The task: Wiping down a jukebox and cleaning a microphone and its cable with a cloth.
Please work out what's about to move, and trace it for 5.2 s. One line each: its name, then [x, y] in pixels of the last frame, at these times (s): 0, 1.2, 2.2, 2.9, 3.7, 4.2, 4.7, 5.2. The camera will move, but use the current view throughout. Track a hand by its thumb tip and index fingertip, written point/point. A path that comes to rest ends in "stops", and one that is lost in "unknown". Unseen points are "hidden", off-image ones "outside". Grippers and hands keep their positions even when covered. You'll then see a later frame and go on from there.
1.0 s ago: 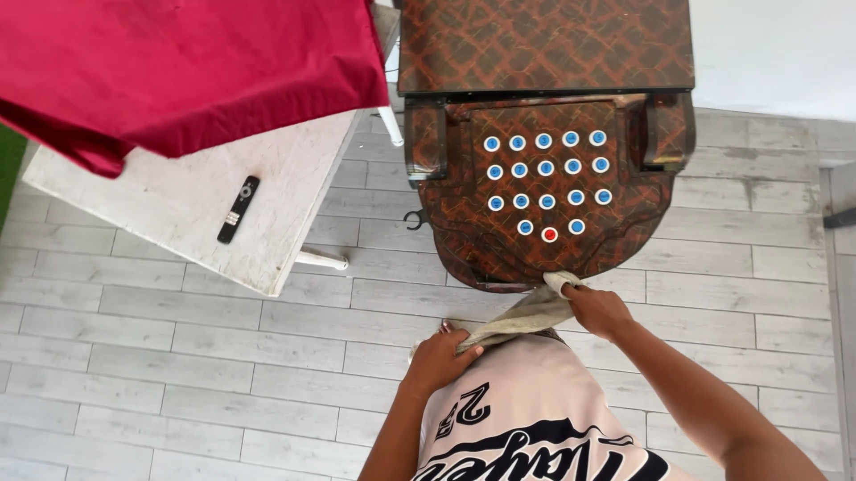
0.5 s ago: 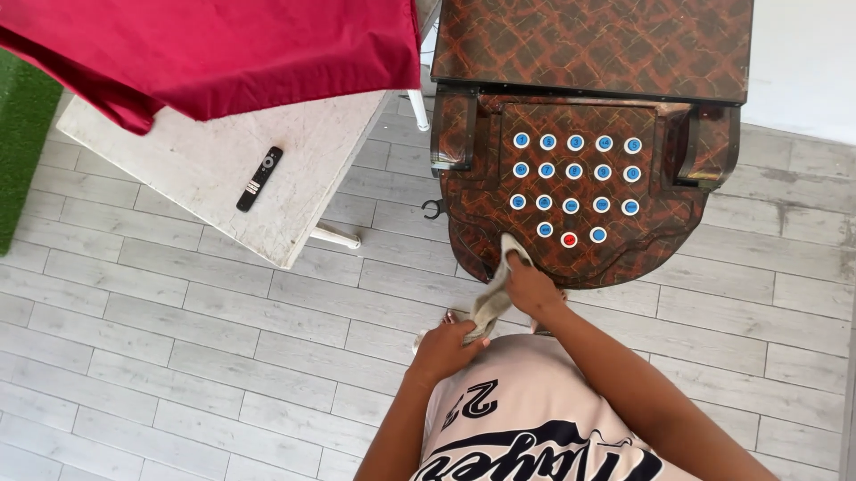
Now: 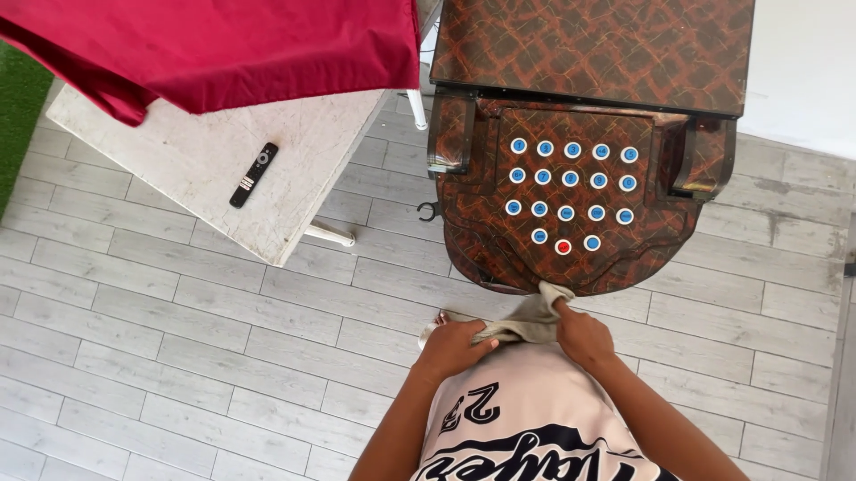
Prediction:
beige cleaning cloth: [524, 322] [522, 327] [460, 298] [474, 296] [466, 296] [472, 297] [459, 295] [440, 290]
left hand: [496, 342]/[482, 343] [500, 349]/[489, 347] [473, 348]/[463, 344] [472, 350]/[463, 346] [472, 357]/[463, 352] [466, 358]/[457, 353] [459, 355]/[450, 350] [458, 352]/[449, 348]
right hand: [560, 321]/[554, 310] [553, 321]/[547, 305] [473, 268]/[476, 244] [496, 272]/[487, 253] [480, 262]/[470, 241] [492, 265]/[483, 246] [478, 263]/[468, 242] [463, 259]/[457, 238]

